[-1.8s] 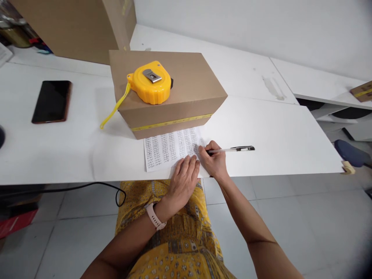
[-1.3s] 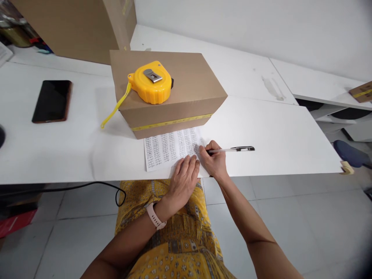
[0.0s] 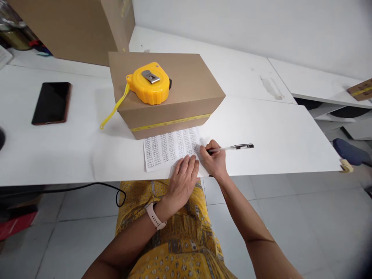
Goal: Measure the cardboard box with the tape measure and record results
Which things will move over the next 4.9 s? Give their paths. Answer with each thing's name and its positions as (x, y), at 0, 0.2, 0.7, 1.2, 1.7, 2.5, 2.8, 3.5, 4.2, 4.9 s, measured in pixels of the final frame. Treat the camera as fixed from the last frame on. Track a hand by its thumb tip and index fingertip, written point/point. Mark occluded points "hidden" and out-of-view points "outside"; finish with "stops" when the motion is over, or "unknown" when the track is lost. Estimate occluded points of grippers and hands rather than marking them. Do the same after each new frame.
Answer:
yellow tape measure: (150, 84) (150, 84) (150, 84) (150, 84) (150, 84) (150, 84) (152, 83) (169, 77) (78, 72) (165, 189)
black and clear pen: (230, 148) (229, 147) (230, 148) (230, 146) (230, 146) (229, 150) (221, 152) stops
left hand: (198, 175)/(197, 160) (198, 175)/(197, 160) (198, 174)/(197, 160) (198, 175)/(197, 161) (198, 174)/(197, 160) (178, 142)/(174, 122) (164, 104)/(148, 70) (167, 44)/(175, 64) (49, 47)/(71, 60) (175, 222)/(179, 168)
right hand: (201, 146)/(209, 154) (201, 146)/(208, 154) (202, 146)/(209, 153) (202, 145)/(209, 153) (202, 145)/(210, 153) (233, 142)/(225, 132) (241, 139)/(236, 129) (249, 34)/(218, 69) (201, 67)/(204, 76) (201, 34)/(202, 55)

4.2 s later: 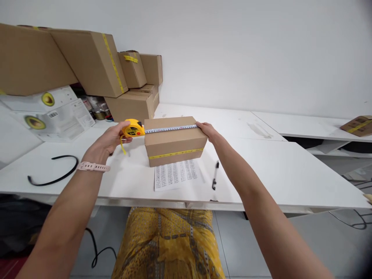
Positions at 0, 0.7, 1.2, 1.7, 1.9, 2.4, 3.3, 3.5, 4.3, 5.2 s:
yellow tape measure: (134, 129) (170, 188) (189, 160) (184, 164) (149, 167) (147, 132) (183, 175) (181, 173) (167, 186) (180, 228)
cardboard box with yellow tape stripe: (176, 140) (176, 140) (176, 140) (176, 140) (176, 140) (183, 132) (179, 126) (178, 125) (177, 131) (197, 142)
left hand: (131, 122)/(134, 125) (174, 192)/(179, 173) (194, 148)/(197, 152) (191, 161)/(189, 159) (161, 170)/(149, 158) (151, 128)/(151, 126) (190, 179)/(185, 168) (188, 179)/(183, 167) (172, 199)/(168, 177) (183, 255)/(182, 203)
right hand: (195, 123)/(198, 127) (192, 112)/(194, 119) (173, 115)/(178, 117) (183, 105)/(183, 111) (207, 111)/(202, 118) (201, 113)/(204, 118) (194, 111)/(183, 106) (192, 112)/(183, 107) (181, 123)/(187, 115) (220, 173)/(221, 172)

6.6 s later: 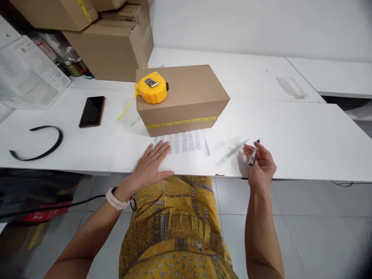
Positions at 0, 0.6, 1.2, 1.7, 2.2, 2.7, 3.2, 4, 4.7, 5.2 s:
black and clear pen: (254, 153) (275, 159) (264, 168) (234, 165) (251, 170) (244, 183) (229, 164) stops
paper sheet with written numbers: (181, 144) (207, 156) stops
left hand: (173, 173)/(171, 147) (196, 184)/(199, 159) (200, 176)/(202, 159) (185, 177)/(194, 166) (184, 178)/(192, 167) (188, 180)/(193, 169) (196, 181)/(202, 171) stops
right hand: (247, 154)/(254, 144) (276, 147)/(270, 141) (269, 151)/(248, 146) (209, 159)/(208, 159) (241, 155)/(235, 150) (236, 167)/(234, 157) (201, 159)/(206, 164) (201, 161)/(208, 169) stops

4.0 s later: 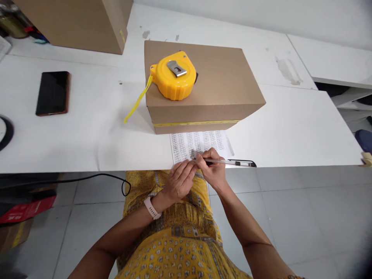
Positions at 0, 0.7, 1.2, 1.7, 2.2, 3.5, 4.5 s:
black and clear pen: (227, 162) (229, 161) (228, 161) (230, 161) (229, 160) (229, 154) (227, 154)

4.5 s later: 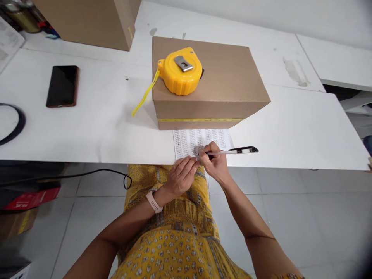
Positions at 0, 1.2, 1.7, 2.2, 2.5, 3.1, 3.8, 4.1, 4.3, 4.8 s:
yellow tape measure: (181, 71) (181, 71) (181, 71) (181, 71) (181, 71) (181, 71) (232, 42) (97, 23) (93, 42) (103, 53)
black and clear pen: (229, 152) (231, 151) (231, 152) (232, 152) (267, 157) (255, 144) stops
left hand: (193, 171)/(200, 162) (193, 171)/(201, 162) (193, 171)/(201, 162) (193, 171)/(200, 162) (191, 171)/(200, 162) (183, 100)/(173, 56) unknown
right hand: (200, 152)/(206, 157) (201, 151)/(207, 156) (201, 151)/(207, 156) (203, 150)/(208, 157) (252, 137)/(250, 134) (261, 132)/(259, 122) outside/(269, 42) (277, 49)/(288, 58) (251, 66)/(255, 69) (243, 66)/(236, 80)

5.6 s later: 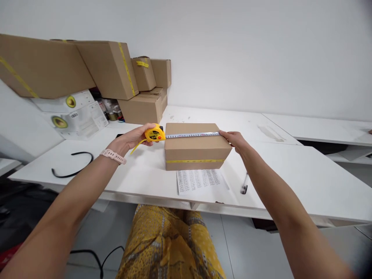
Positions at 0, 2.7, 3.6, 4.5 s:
yellow tape measure: (155, 134) (164, 137) (199, 189) (189, 198)
cardboard box with yellow tape stripe: (196, 146) (197, 135) (196, 130) (195, 135)
left hand: (158, 125)/(162, 130) (171, 132)/(168, 132) (208, 187)/(202, 181) (195, 209)/(192, 188)
right hand: (217, 132)/(223, 138) (220, 113)/(217, 120) (209, 115)/(201, 111) (199, 122)/(203, 115)

